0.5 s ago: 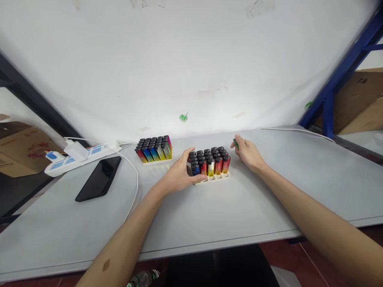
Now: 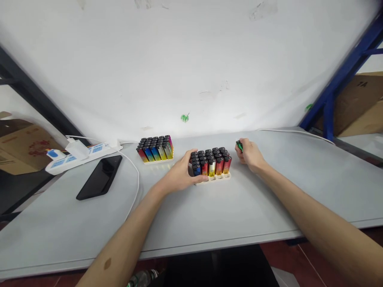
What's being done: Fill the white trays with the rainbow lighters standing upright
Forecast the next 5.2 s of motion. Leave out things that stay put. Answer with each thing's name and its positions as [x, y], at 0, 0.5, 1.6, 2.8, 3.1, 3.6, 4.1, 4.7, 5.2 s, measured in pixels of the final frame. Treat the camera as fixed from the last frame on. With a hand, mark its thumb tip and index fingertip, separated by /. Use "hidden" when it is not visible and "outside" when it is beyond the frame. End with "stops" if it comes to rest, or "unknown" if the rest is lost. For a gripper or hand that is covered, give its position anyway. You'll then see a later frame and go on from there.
white tray of rainbow lighters: [211, 165] [211, 165] [212, 164] [211, 165] [211, 165] [210, 164] [211, 165] [209, 159] [206, 149]
green and yellow lighter: [240, 147] [238, 148] [237, 146] [208, 172] [206, 172] [207, 172] [206, 172] [202, 163] [199, 153]
left hand: [209, 178]/[199, 151] [209, 177]/[200, 152] [207, 173]/[194, 146] [212, 184]/[192, 145] [212, 183]/[195, 145] [212, 182]/[195, 145] [206, 187]/[199, 156] [201, 176]/[190, 156] [193, 162]/[191, 166]
right hand: [240, 137]/[240, 151] [237, 138]/[240, 153] [236, 138]/[232, 148] [208, 167]/[206, 161] [207, 168]/[205, 163] [209, 167]/[205, 163] [217, 157]/[217, 143] [218, 167]/[223, 157] [218, 154]/[224, 161]

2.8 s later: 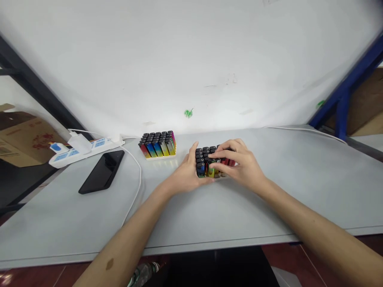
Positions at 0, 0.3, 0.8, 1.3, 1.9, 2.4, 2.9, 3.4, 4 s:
white tray of rainbow lighters: [214, 163] [214, 162] [214, 161] [214, 162] [212, 156] [210, 146] stops
green and yellow lighter: [211, 170] [210, 169] [211, 169] [209, 169] [205, 160] [202, 149] stops
left hand: [215, 182]/[196, 141] [215, 181]/[198, 141] [215, 180]/[199, 142] [208, 185]/[203, 153] [204, 173]/[193, 152] [195, 159]/[194, 162] [195, 162]/[193, 157] [201, 165]/[196, 156] [203, 165]/[193, 153]
right hand: [212, 164]/[210, 158] [211, 165]/[209, 160] [212, 164]/[209, 160] [221, 154]/[222, 139] [222, 165]/[227, 155] [222, 151]/[228, 158] [222, 159]/[229, 150] [219, 158]/[227, 145] [220, 156]/[227, 144]

